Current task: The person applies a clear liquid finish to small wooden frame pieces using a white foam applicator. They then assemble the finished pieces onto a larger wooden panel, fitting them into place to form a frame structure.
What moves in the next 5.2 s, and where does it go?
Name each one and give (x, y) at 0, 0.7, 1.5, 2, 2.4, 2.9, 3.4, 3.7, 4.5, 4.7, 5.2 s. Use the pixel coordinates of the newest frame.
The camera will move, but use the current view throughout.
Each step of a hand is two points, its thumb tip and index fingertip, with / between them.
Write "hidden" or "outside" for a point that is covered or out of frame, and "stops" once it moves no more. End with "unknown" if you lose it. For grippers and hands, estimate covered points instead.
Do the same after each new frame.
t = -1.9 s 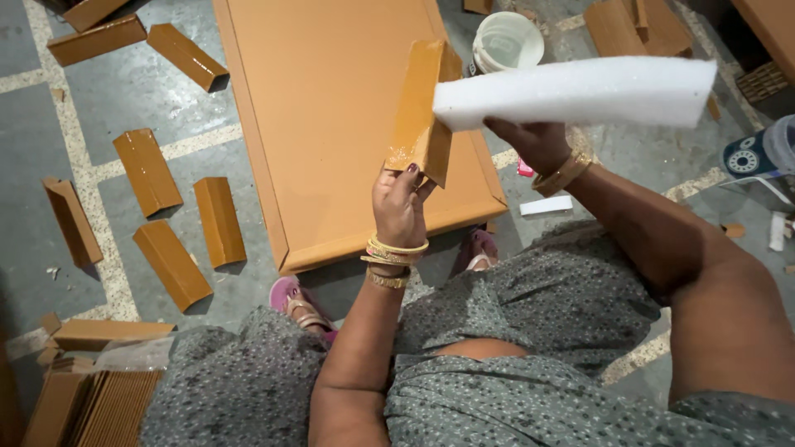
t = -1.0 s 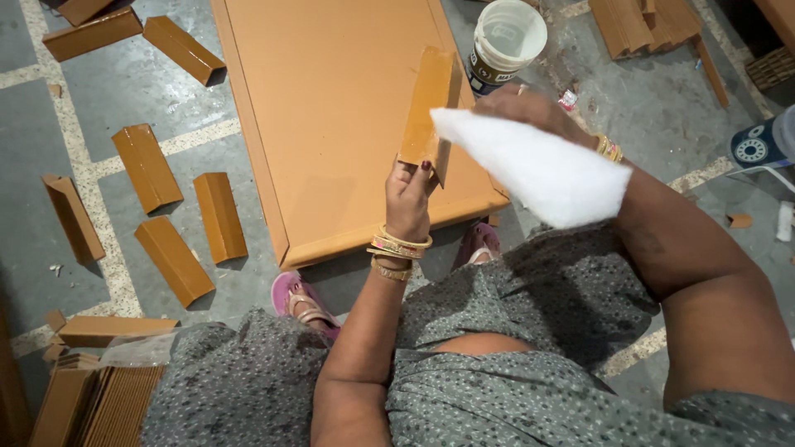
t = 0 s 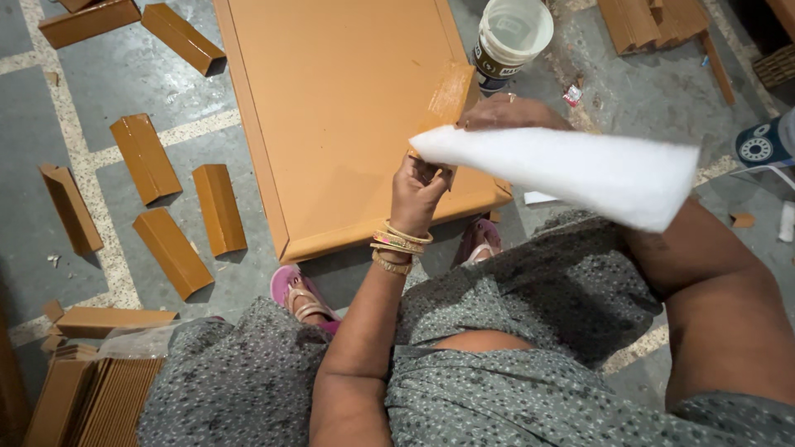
white foam strip: (559, 165) (534, 151) (555, 15) (546, 6) (543, 21) (582, 19) (542, 65) (524, 83) (560, 120) (554, 76) (532, 102)
brown angled strip: (443, 106) (442, 106) (463, 114) (471, 127) (456, 130) (447, 114) (418, 120) (418, 121) (424, 104) (412, 100) (418, 100)
left hand: (448, 171)/(440, 149) (451, 172)/(441, 149) (453, 186)/(445, 151) (454, 192)/(450, 159) (435, 179)/(429, 155) (415, 165)/(407, 148) (406, 160)/(400, 144) (386, 153)/(390, 155) stops
right hand: (508, 170)/(465, 126) (457, 156)/(453, 131) (512, 60)/(521, 39) (515, 54)/(527, 31) (515, 62)/(515, 37) (529, 57)/(532, 47) (465, 121)/(468, 102) (450, 142)/(452, 122) (491, 128)/(481, 107) (461, 141)/(462, 120) (468, 124)/(465, 102)

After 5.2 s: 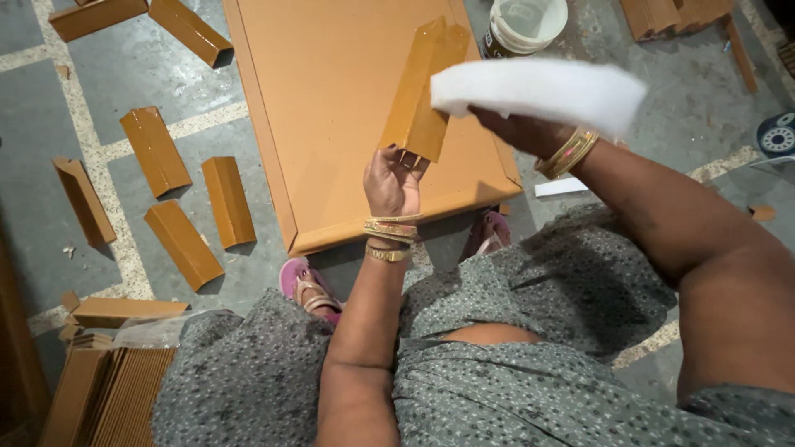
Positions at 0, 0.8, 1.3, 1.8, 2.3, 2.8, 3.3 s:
white foam strip: (540, 89) outside (594, 11) (580, 18) (544, 60) (593, 14) (647, 46)
brown angled strip: (424, 91) (457, 102) (458, 100) (455, 100) (452, 97) (460, 108) (455, 113)
left hand: (388, 145)/(396, 144) (407, 153)/(412, 149) (411, 156)/(422, 147) (414, 154)/(422, 142) (429, 160)/(426, 131) (428, 162)/(429, 139) (419, 162)/(422, 149)
right hand: (474, 114)/(471, 92) (550, 22)/(555, 10) (535, 40)/(545, 27) (525, 57)/(528, 41) (515, 51)/(522, 36) (546, 27)/(551, 8) (660, 43)/(656, 41)

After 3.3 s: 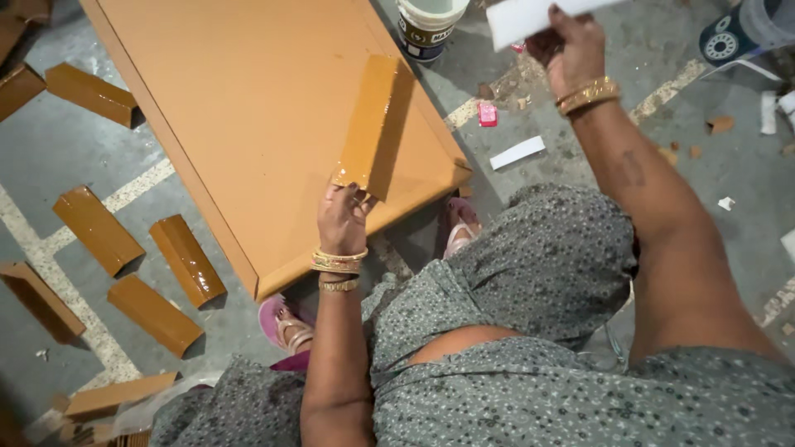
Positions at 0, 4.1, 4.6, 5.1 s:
white foam strip: (547, 12) hidden hidden outside
brown angled strip: (375, 127) (373, 73) stops

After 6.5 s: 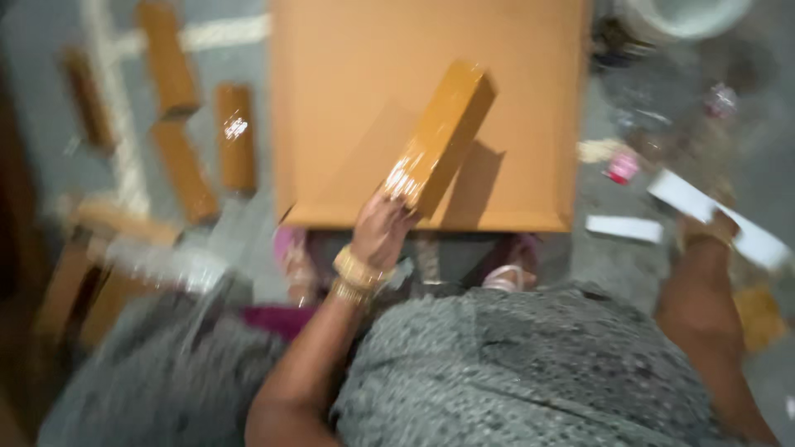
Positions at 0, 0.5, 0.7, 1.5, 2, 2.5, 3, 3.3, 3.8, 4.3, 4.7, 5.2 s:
white foam strip: (718, 220) (697, 226) stops
large brown panel with runners: (425, 87) (425, 87) (425, 87) (425, 87) (425, 87) (417, 78) (418, 76) (416, 75) (418, 79) (513, 61) (505, 68) (306, 248)
brown angled strip: (441, 137) (170, 191) (167, 229) (140, 264) stops
left hand: (395, 201)/(404, 190) (227, 202)/(225, 199) (212, 228)/(213, 227) (128, 240)/(129, 249) (263, 181)/(277, 179) (287, 177)/(293, 194) (278, 172)/(287, 181) (272, 171)/(281, 180) (272, 175)/(267, 162) (336, 159)/(348, 151) (409, 164)/(424, 173) (315, 70)/(369, 28)
right hand: (688, 157)/(695, 156) (569, 168)/(573, 161) (529, 174)/(530, 168) (526, 207)/(528, 203) (592, 184)/(582, 181) (558, 158)/(543, 154) (556, 164)/(543, 155) (552, 167)/(540, 158) (560, 167)/(545, 159) (689, 161)/(699, 102) (645, 107)/(629, 56) (378, 238)/(392, 166)

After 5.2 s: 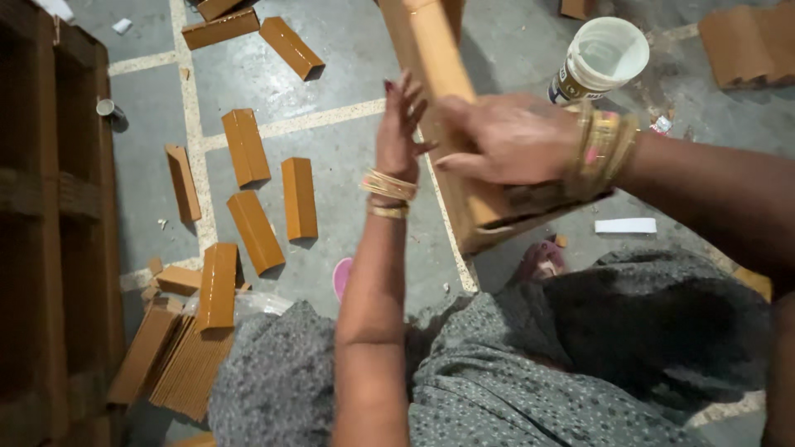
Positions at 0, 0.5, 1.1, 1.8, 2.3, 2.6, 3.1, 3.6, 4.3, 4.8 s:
large brown panel with runners: (447, 93) (358, 123) (358, 125) (412, 133) (423, 132) (422, 145) (466, 179) stops
brown angled strip: (256, 231) (256, 231) (256, 231) (256, 231) (256, 231) (256, 231) (256, 231) (256, 231) (243, 269) (244, 258)
left hand: (384, 88)/(406, 72) (302, 151)/(296, 127) (268, 163)/(269, 151) (311, 202)/(335, 203) (328, 194)/(335, 215) (239, 149)/(240, 156) (239, 279)/(232, 279) (293, 312)/(290, 307) (261, 329)/(258, 324) (246, 317)/(244, 316)
right hand: (445, 166)/(447, 125) (508, 29)/(511, 27) (489, 217)/(469, 218) (562, 192)/(552, 196) (566, 205)/(556, 211) (552, 197)/(577, 198) (462, 210)/(469, 209) (455, 196)/(458, 193) (452, 213)/(453, 210) (450, 213)/(448, 211)

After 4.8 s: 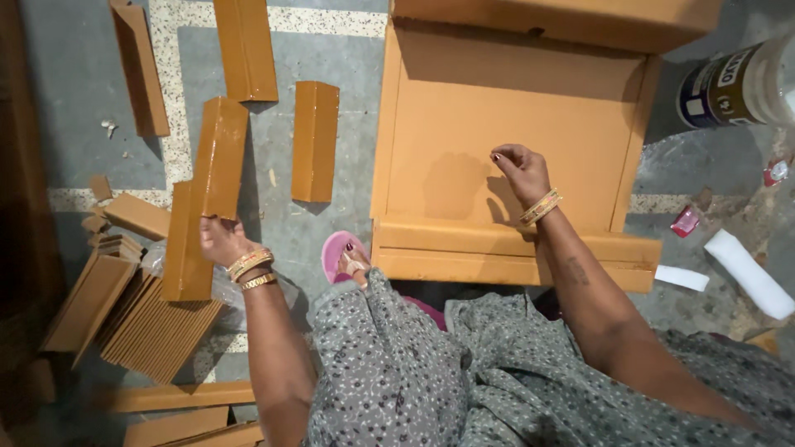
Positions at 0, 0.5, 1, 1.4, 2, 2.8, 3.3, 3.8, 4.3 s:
brown angled strip: (221, 159) (330, 120) (475, 91) (468, 84) (455, 85) (468, 90) (468, 90) (468, 90) (470, 104)
brown angled strip: (246, 45) (246, 45) (246, 45) (246, 45) (260, 87) (292, 80) (563, 148) (600, 106) (599, 114)
left hand: (212, 215)/(209, 213) (254, 152)/(263, 149) (409, 82)/(410, 89) (376, 85)/(390, 100) (256, 145)/(261, 139) (245, 139)/(251, 148) (495, 130)/(492, 137) (496, 127)/(501, 107) (460, 139)/(441, 118)
right hand: (496, 158)/(494, 153) (499, 133)/(492, 132) (568, 107)/(539, 104) (456, 130)/(464, 99) (434, 130)/(448, 82) (487, 126)/(486, 119) (636, 188)/(609, 183) (582, 133)/(600, 120) (562, 137)/(587, 115)

